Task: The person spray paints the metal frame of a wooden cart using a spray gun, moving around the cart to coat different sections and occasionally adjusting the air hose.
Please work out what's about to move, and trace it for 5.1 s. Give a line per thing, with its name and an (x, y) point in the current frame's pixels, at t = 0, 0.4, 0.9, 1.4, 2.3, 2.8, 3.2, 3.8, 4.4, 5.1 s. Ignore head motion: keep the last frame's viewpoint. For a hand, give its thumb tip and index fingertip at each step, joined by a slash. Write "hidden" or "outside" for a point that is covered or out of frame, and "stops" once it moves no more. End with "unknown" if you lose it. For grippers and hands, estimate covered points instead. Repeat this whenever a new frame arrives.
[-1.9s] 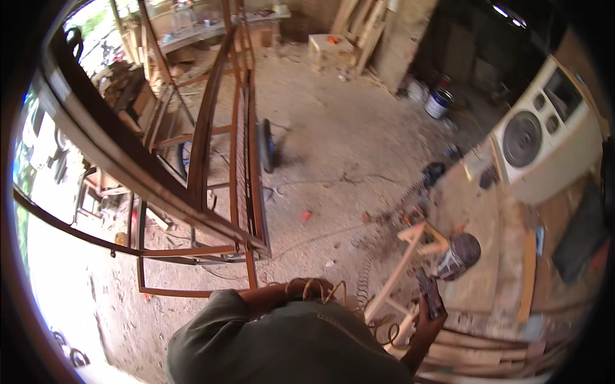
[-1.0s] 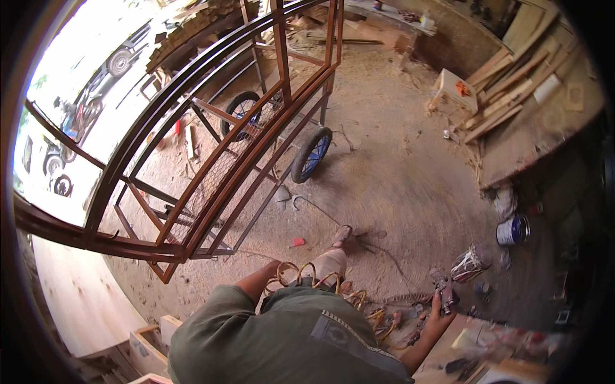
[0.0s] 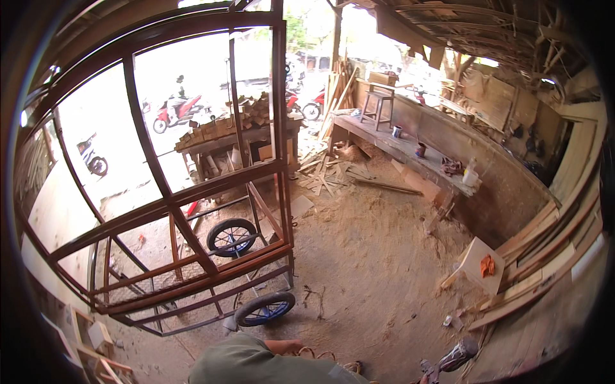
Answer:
spray gun with paint cup: (439, 367) (477, 271) (471, 216) (458, 179) (426, 152) (426, 151) (437, 148) (436, 151) (433, 155) (429, 142)
round grey cup lid: (469, 347) (494, 239) (479, 189) (463, 159) (428, 128) (424, 132) (407, 149) hidden hidden (415, 139)
can of brown paint: (421, 150) (421, 150) (421, 150) (421, 150) (421, 150) (421, 150) (421, 150) (421, 150) (424, 141) (431, 119)
wooden stir stick: hidden hidden (418, 140) (418, 140) (418, 140) (418, 140) (418, 140) (418, 140) (421, 132) (431, 115)
coiled yellow air hose: (327, 358) (368, 316) (424, 239) (428, 198) (416, 154) (418, 149) (422, 146) (420, 147) (417, 152) (420, 145)
left hand: (305, 357)/(307, 352) (354, 317)/(350, 321) (398, 218)/(396, 227) (458, 134)/(468, 143) (426, 136)/(425, 131) (425, 136)/(420, 135) (409, 154)/(402, 151) (418, 151)/(417, 152) (420, 143)/(420, 143) (428, 123)/(430, 120)
right hand: (424, 376)/(429, 371) (473, 282)/(473, 280) (467, 224)/(469, 224) (457, 184)/(456, 186) (428, 155)/(428, 154) (429, 153)/(428, 152) (437, 150)/(438, 149) (435, 151)/(436, 152) (431, 156)/(433, 157) (429, 144)/(429, 145)

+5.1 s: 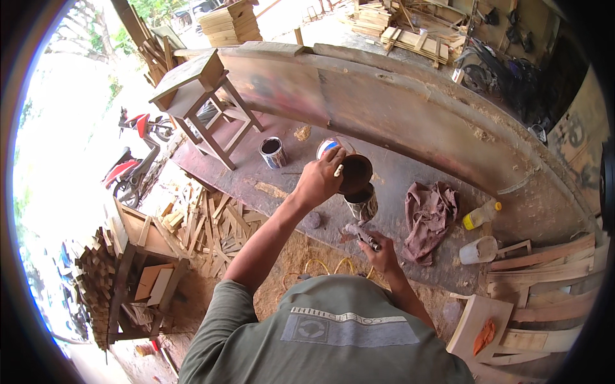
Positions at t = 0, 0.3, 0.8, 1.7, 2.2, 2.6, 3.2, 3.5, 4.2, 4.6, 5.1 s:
spray gun with paint cup: (361, 225) (355, 226) (352, 225) (390, 237) (394, 237) (389, 238) (306, 277) (256, 337) outside outside outside
round grey cup lid: (312, 221) (312, 221) (312, 221) (312, 221) (318, 222) (316, 225) (227, 291) (200, 363) outside outside hidden
can of brown paint: (345, 165) (341, 163) (339, 159) (351, 207) (353, 208) (353, 208) (353, 208) (353, 208) hidden hidden hidden
wooden stir stick: (339, 171) (343, 181) (343, 186) (329, 198) (333, 199) (333, 199) (333, 199) hidden hidden hidden hidden
coiled yellow air hose: (332, 268) (328, 270) (324, 269) (335, 268) (347, 274) (356, 284) (313, 325) (289, 382) outside outside outside
left hand: (339, 172)/(344, 150) (334, 179)/(342, 152) (333, 179)/(341, 153) (343, 203)/(342, 200) (329, 231)/(320, 209) (322, 225)/(317, 214) (269, 283)/(252, 249) (232, 343)/(207, 322) outside outside unknown
right hand: (362, 243)/(363, 233) (356, 243)/(357, 233) (353, 243)/(354, 233) (387, 255)/(390, 245) (395, 261)/(396, 251) (395, 256)/(393, 252) (324, 291)/(312, 279) (278, 342)/(262, 338) outside outside outside

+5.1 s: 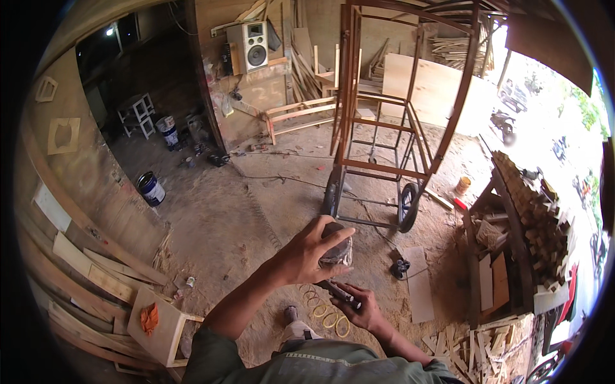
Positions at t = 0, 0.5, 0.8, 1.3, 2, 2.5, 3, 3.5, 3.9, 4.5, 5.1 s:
spray gun with paint cup: (332, 281) (247, 200) (254, 157) (266, 112) (290, 80) (318, 82) (352, 81) (384, 68) (397, 48) (393, 48) (372, 78)
round grey cup lid: (334, 238) (239, 160) (250, 123) (269, 86) (296, 62) (325, 67) (358, 61) (388, 57) (400, 38) (396, 38) (377, 65)
coiled yellow air hose: (327, 315) (254, 233) (258, 192) (269, 144) (274, 144) (286, 118) (308, 90) (339, 76) (358, 65) (361, 63) (339, 74)
left hand: (344, 266)/(352, 229) (242, 180)/(234, 135) (226, 172)/(229, 175) (266, 212)/(261, 216) (278, 172)/(281, 178) (274, 130)/(272, 133) (291, 90)/(290, 91) (317, 75)/(319, 80) (333, 74)/(333, 79) (338, 73)/(340, 76) (334, 66)/(335, 68)
right hand: (334, 302)/(335, 283) (251, 216)/(254, 203) (255, 171)/(258, 162) (265, 121)/(268, 118) (282, 84)/(286, 86) (311, 85)/(313, 87) (346, 83)/(346, 86) (381, 68)/(382, 71) (393, 49)/(397, 52) (390, 48)/(393, 51) (366, 80)/(367, 82)

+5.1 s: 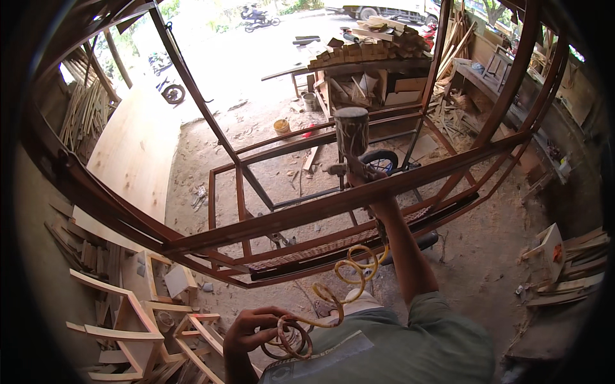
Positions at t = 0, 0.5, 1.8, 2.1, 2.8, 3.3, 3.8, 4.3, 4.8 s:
spray gun with paint cup: (353, 157) (405, 230) outside outside outside outside outside outside hidden
round grey cup lid: (352, 113) (407, 185) hidden hidden hidden hidden hidden hidden hidden
coiled yellow air hose: (336, 283) (394, 332) (269, 242) (167, 189) (139, 147) (219, 105) (328, 86) (392, 91) (431, 87)
left hand: (279, 332)/(288, 324) (337, 368)/(337, 359) outside outside/(198, 370) (195, 377)/(203, 361) (211, 373)/(219, 357) (221, 357)/(232, 336) (228, 343)/(247, 329) (232, 330)/(250, 312)
right hand: (350, 179)/(350, 181) (401, 250)/(398, 246) outside unknown

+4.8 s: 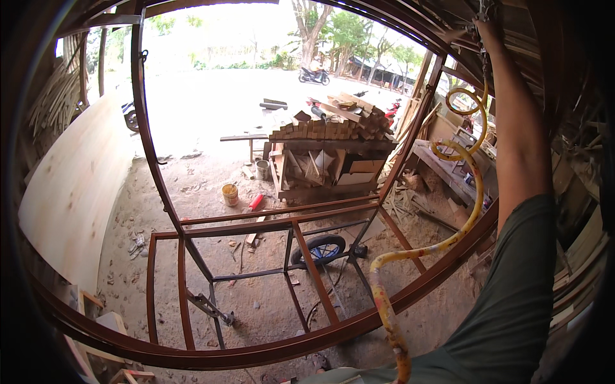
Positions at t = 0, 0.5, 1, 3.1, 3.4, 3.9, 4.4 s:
spray gun with paint cup: (482, 21) (489, 36) (463, 16) outside outside (129, 76) (174, 78)
coiled yellow air hose: (437, 248) (446, 244) (432, 275) hidden hidden outside (160, 383)
right hand: (473, 15)/(482, 15) (478, 29)/(496, 23) (448, 9)/(458, 13) unknown

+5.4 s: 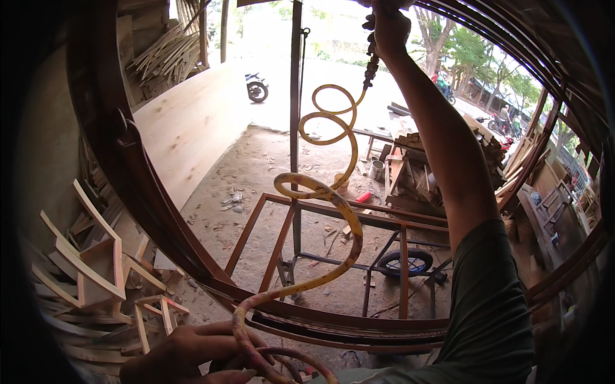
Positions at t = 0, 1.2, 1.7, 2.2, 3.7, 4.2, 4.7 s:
spray gun with paint cup: (373, 19) (538, 85) (562, 107) (565, 115) (432, 15) (366, 2) outside
coiled yellow air hose: (341, 206) (470, 212) (493, 224) (503, 231) (398, 194) (338, 205) (326, 179)
left hand: (251, 380)/(261, 365) (348, 356)/(332, 350) (369, 342)/(352, 337) (375, 329)/(378, 322) outside outside outside
right hand: (380, 0)/(368, 8) (529, 81)/(534, 76) (555, 103)/(561, 99) (558, 115)/(562, 120) (421, 25)/(428, 11) (356, 11)/(354, 8) outside

